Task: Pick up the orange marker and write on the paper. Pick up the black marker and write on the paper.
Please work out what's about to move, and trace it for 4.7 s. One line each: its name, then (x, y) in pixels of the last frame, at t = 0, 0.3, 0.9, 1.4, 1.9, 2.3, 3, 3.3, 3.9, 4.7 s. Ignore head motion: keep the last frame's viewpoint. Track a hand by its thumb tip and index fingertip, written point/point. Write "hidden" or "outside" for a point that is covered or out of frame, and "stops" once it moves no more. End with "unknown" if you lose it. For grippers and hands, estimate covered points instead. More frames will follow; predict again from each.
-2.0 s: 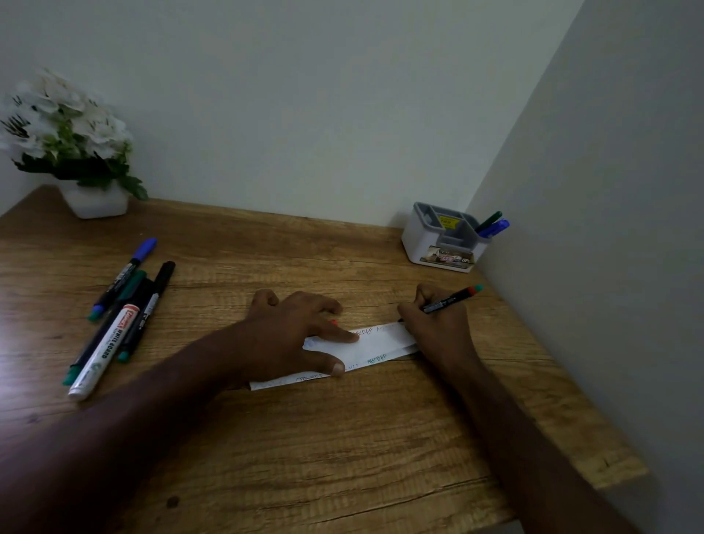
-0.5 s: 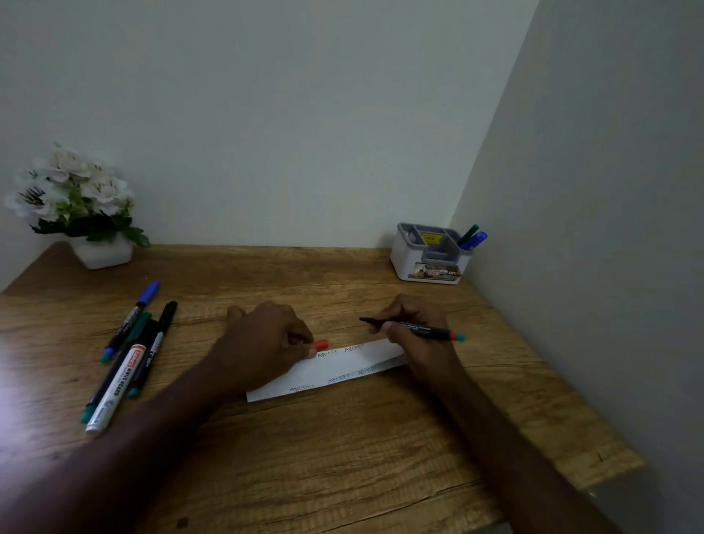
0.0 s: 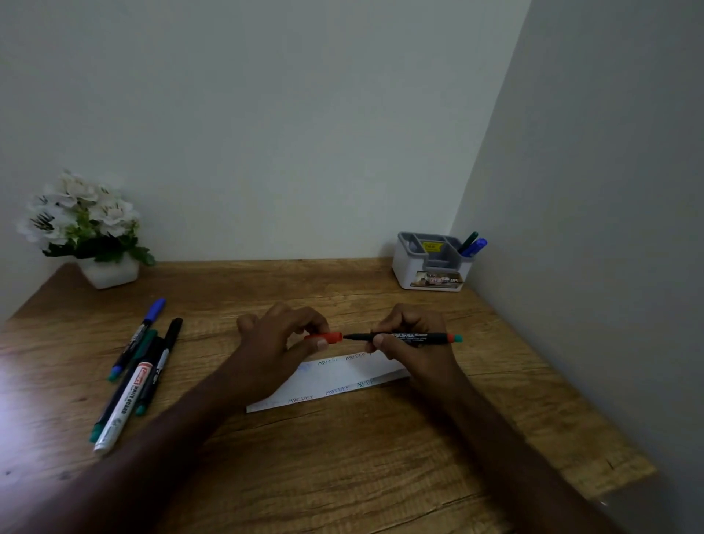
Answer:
orange marker with black barrel: (405, 338) (399, 341) (389, 345) (421, 247) (437, 232) (425, 243) stops
orange marker cap: (326, 338) (332, 344) (344, 351) hidden hidden hidden (433, 241) stops
black marker with teal end: (158, 368) (158, 368) (158, 368) (158, 368) (158, 368) (158, 368) (158, 368) (162, 376) (207, 322) (301, 340)
slim black marker cap: (174, 330) (174, 330) (174, 330) (174, 330) (174, 330) (174, 330) hidden hidden (194, 299) (262, 331)
left hand: (324, 337)/(329, 333) (328, 343)/(333, 340) (341, 355)/(347, 351) (357, 311)/(353, 302) (389, 279)/(379, 278) (388, 279)/(378, 277) (229, 314)/(218, 317) (113, 350)/(109, 358) (169, 342)/(169, 320) (283, 332)/(291, 335)
right hand: (375, 333)/(375, 336) (368, 339)/(368, 340) (347, 356)/(357, 356) (413, 277)/(407, 270) (452, 231)/(452, 235) (428, 246)/(426, 236) (250, 327)/(252, 327) (151, 355)/(143, 351) (178, 333)/(190, 323) (282, 343)/(294, 338)

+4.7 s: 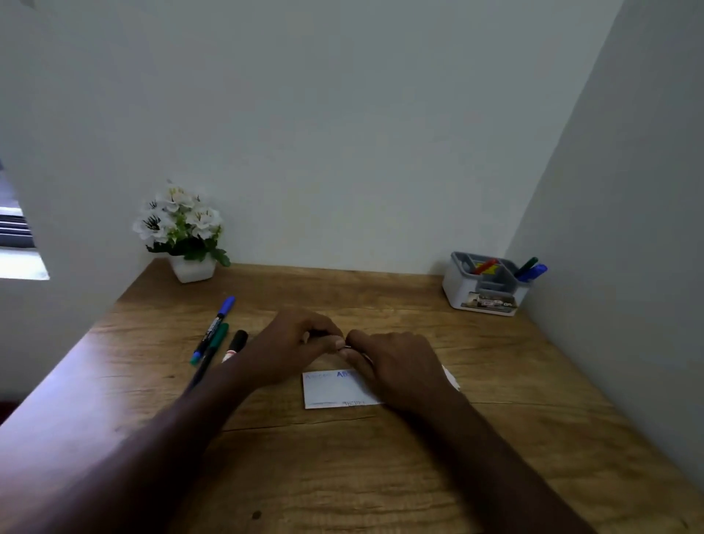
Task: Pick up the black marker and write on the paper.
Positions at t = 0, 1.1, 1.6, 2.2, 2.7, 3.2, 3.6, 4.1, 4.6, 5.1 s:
black marker with teal end: (352, 348) (388, 357) (380, 361) (378, 363) (389, 361) (381, 362) (380, 361) (399, 356) (385, 363) (385, 362)
slim black marker cap: (320, 335) (320, 361) stops
left hand: (342, 338)/(349, 341) (325, 371)/(336, 348) stops
right hand: (341, 348)/(350, 345) (327, 371)/(333, 374) (323, 370)/(337, 383) (315, 373)/(338, 384) (335, 364)/(344, 379) (327, 369)/(342, 381) (328, 369)/(340, 381) (346, 358)/(355, 374) (336, 367)/(348, 381) (337, 366)/(351, 380)

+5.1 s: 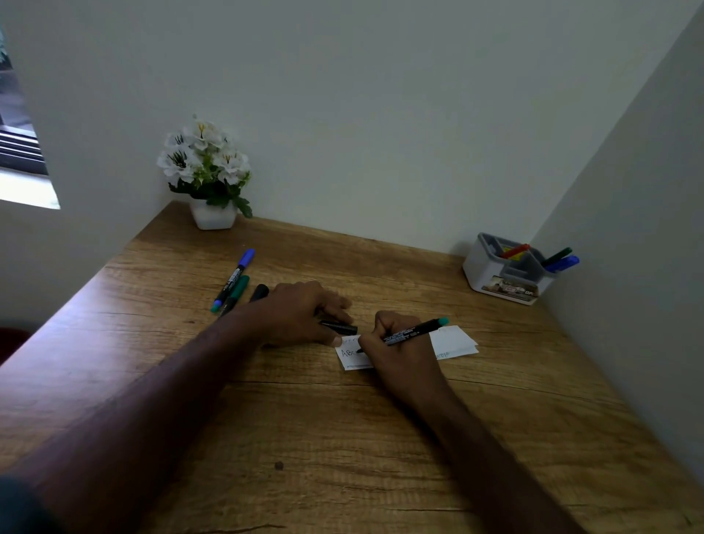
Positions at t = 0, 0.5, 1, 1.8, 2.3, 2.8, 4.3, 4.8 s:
black marker with teal end: (404, 335) (405, 335) (412, 334) (408, 334) (414, 332) (413, 330) (426, 322) (426, 321)
slim black marker cap: (341, 328) (340, 328) (341, 328) (341, 328) (341, 328) (341, 328) (371, 315) (372, 316)
left hand: (343, 336)/(357, 312) (343, 337)/(357, 313) (344, 337)/(357, 313) (344, 338)/(357, 313) (343, 337)/(358, 315) (342, 336)/(358, 313) (364, 312)/(373, 311) (366, 314)/(372, 313)
right hand: (361, 332)/(376, 348) (365, 332)/(378, 347) (369, 331)/(381, 347) (368, 331)/(379, 347) (373, 331)/(387, 346) (374, 329)/(386, 344) (390, 310)/(395, 321) (387, 312)/(395, 319)

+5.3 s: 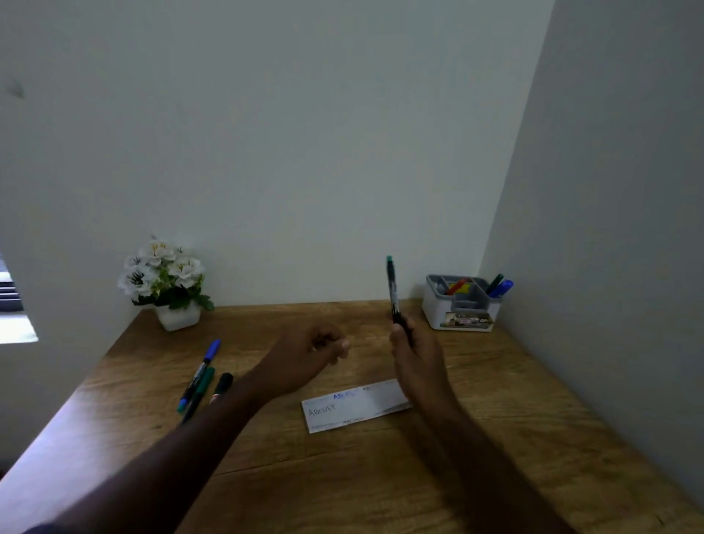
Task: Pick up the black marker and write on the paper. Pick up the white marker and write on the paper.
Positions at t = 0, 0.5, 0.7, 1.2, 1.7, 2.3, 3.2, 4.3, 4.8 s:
black marker with teal end: (393, 292) (457, 275) (447, 283) (445, 287) stops
slim black marker cap: (400, 325) (475, 261) (457, 264) hidden hidden hidden hidden hidden hidden
white marker: (215, 399) (215, 399) (215, 399) (215, 399) (215, 399) (200, 442) (313, 352) (366, 347) (352, 374)
thick black marker cap: (223, 383) (223, 383) (223, 383) (223, 383) (223, 383) (236, 377) (306, 352) (318, 376) (318, 378)
left hand: (347, 341)/(348, 351) (414, 300)/(407, 310) (415, 306)/(407, 317) (395, 309)/(387, 318) (248, 360)/(246, 367) (210, 360)/(200, 379) (300, 345)/(306, 346) (326, 412)/(336, 389) (327, 420)/(337, 387)
right hand: (395, 325)/(383, 325) (468, 263)/(467, 264) (448, 273)/(450, 272) (436, 270)/(440, 271) (276, 359)/(275, 361) (220, 409)/(227, 385) (321, 352)/(316, 332) (353, 354)/(356, 367) (346, 388)/(352, 395)

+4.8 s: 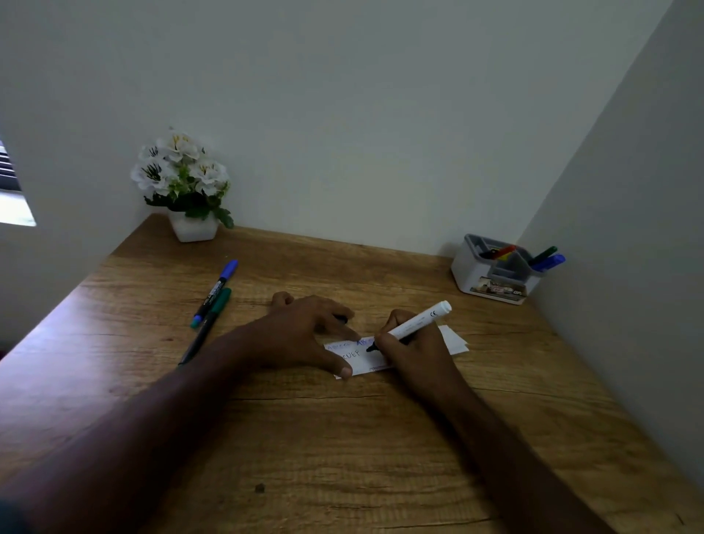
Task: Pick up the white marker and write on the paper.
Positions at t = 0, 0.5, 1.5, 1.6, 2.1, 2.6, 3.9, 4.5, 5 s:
right hand: (375, 335)/(380, 344) (371, 338)/(377, 349) (373, 335)/(384, 346) (374, 335)/(387, 348) (374, 334)/(386, 346) (384, 330)/(394, 342) (383, 329)/(397, 343) stops

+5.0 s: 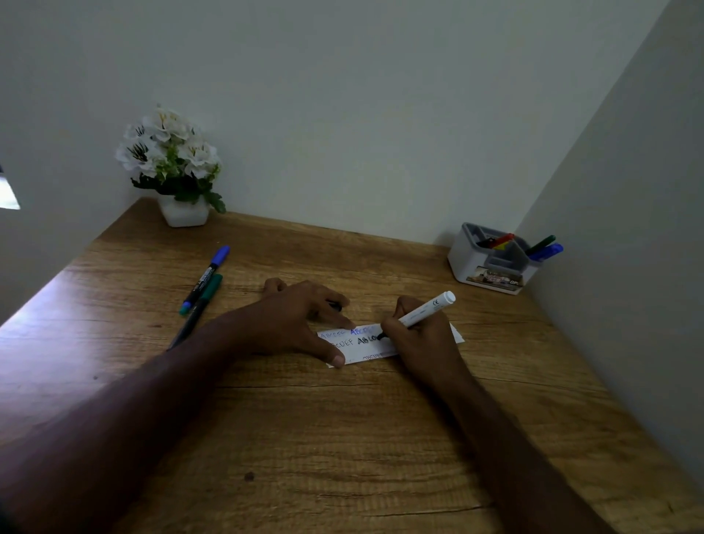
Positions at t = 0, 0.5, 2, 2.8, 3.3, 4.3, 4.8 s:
white marker: (421, 313) (423, 311) (426, 311) (418, 311) (416, 309) (512, 213) (488, 236)
thick black marker cap: (336, 305) (335, 305) (337, 299) (363, 305) (362, 311) (541, 221) (508, 218)
left hand: (346, 355)/(357, 321) (345, 355)/(356, 322) (332, 294)/(340, 290) (352, 304)/(366, 296) (357, 312)/(367, 321) (442, 261)/(433, 259) (451, 260)/(446, 259)
right hand: (382, 319)/(395, 331) (385, 317)/(397, 332) (395, 303)/(401, 314) (396, 303)/(393, 308) (392, 299)/(401, 315) (528, 216)/(530, 219) (496, 235)/(501, 230)

